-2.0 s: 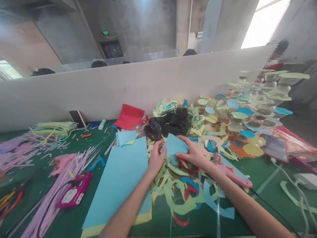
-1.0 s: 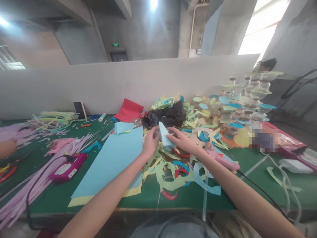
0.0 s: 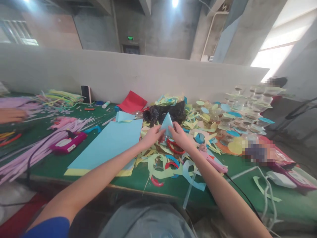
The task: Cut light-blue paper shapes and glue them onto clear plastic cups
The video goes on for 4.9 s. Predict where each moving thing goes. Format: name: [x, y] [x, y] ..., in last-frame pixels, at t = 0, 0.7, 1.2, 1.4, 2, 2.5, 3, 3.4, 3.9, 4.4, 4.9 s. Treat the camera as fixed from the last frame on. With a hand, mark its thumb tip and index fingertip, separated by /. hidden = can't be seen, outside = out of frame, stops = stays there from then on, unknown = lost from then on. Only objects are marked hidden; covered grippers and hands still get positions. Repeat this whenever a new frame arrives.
small light-blue paper piece: [167, 125] [169, 129] [170, 130] [169, 131] stops
left hand: [167, 129]/[164, 133] [168, 133]/[166, 138] [169, 134]/[168, 136] [169, 135]/[170, 135] [169, 137]/[171, 135] [169, 138]/[171, 136] [167, 131]/[163, 136] stops

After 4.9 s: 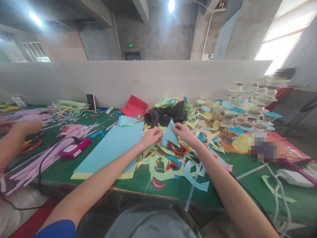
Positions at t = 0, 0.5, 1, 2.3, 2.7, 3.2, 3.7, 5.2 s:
small light-blue paper piece: [171, 134] [171, 133] [171, 133] [170, 134] [169, 134] [165, 142] [164, 140] [168, 136]
left hand: [164, 132]/[162, 138] [164, 133]/[163, 132] [167, 136]/[163, 144] [169, 134]/[167, 138] [167, 132]/[165, 134] [164, 129]/[164, 132] [162, 127]/[162, 130] [167, 134]/[162, 138]
right hand: [171, 127]/[173, 132] [172, 127]/[172, 130] [171, 128]/[172, 131] [168, 128]/[169, 130] [167, 129]/[168, 131] [162, 134]/[163, 137] [162, 132]/[167, 138] [166, 129]/[172, 135]

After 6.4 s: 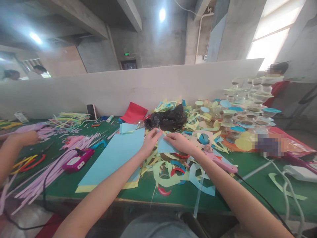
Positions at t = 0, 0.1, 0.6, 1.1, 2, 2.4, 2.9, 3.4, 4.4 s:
small light-blue paper piece: [164, 144] [164, 144] [163, 144] [154, 135] [165, 146] [165, 147] [146, 132] [156, 140] [158, 142]
left hand: [162, 131]/[161, 135] [160, 130]/[160, 135] [160, 131]/[159, 136] [146, 123]/[146, 130] [160, 131]/[160, 137] [161, 131]/[160, 138] [136, 122]/[137, 130] [149, 127]/[149, 133] [160, 133]/[159, 136]
right hand: [164, 137]/[172, 143] [163, 137]/[172, 143] [163, 137]/[172, 143] [165, 136]/[170, 146] [164, 136]/[167, 142] [164, 135]/[170, 142] [164, 141]/[171, 149] [170, 142]/[160, 134] [166, 142]/[163, 144]

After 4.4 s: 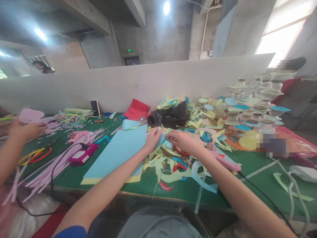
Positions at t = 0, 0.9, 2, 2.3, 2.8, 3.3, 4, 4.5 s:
small light-blue paper piece: [161, 138] [166, 133] [169, 138] [171, 137] [173, 133] [172, 128] stops
left hand: [162, 130]/[161, 133] [162, 128]/[164, 136] [167, 135]/[169, 136] [168, 135]/[169, 137] [170, 136]/[166, 141] [169, 132]/[166, 139] [166, 131]/[163, 137] [167, 131]/[163, 138]
right hand: [168, 139]/[165, 140] [169, 134]/[174, 139] [170, 131]/[172, 135] [170, 131]/[173, 134] [174, 125]/[176, 130] [169, 132]/[174, 136] stops

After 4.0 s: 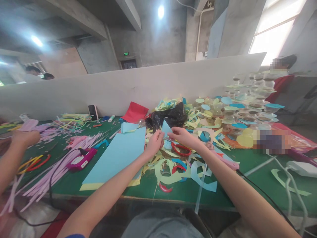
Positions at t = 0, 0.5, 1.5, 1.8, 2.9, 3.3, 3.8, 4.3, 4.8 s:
small light-blue paper piece: [166, 130] [167, 129] [165, 131] [165, 132] [166, 130] [166, 130] [169, 134] [165, 130] [157, 125]
left hand: [164, 132]/[162, 139] [165, 133]/[162, 140] [168, 135]/[166, 137] [169, 137]/[168, 139] [169, 136]/[169, 137] [169, 135]/[169, 139] [172, 141]/[171, 144] [167, 134]/[162, 141] [160, 131]/[155, 135]
right hand: [168, 134]/[172, 136] [169, 133]/[172, 138] [169, 135]/[174, 142] [168, 136]/[171, 144] [170, 131]/[174, 138] [171, 129]/[176, 137] [170, 129]/[171, 135] [174, 128]/[176, 133] [177, 146]/[181, 147]

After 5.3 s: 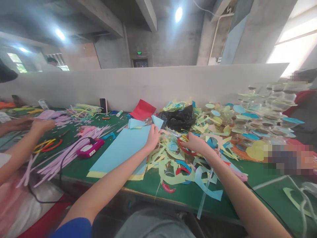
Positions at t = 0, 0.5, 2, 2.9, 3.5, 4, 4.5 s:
small light-blue paper piece: [158, 122] [156, 120] [161, 120] [163, 120] [165, 122] [165, 124] [166, 125]
left hand: [158, 127]/[156, 131] [157, 125]/[156, 128] [161, 125]/[160, 127] [162, 126]/[160, 128] [163, 127]/[160, 130] [165, 128]/[162, 131] [166, 130]/[163, 134]
right hand: [182, 143]/[187, 141] [173, 137]/[183, 137] [172, 141]/[180, 141] stops

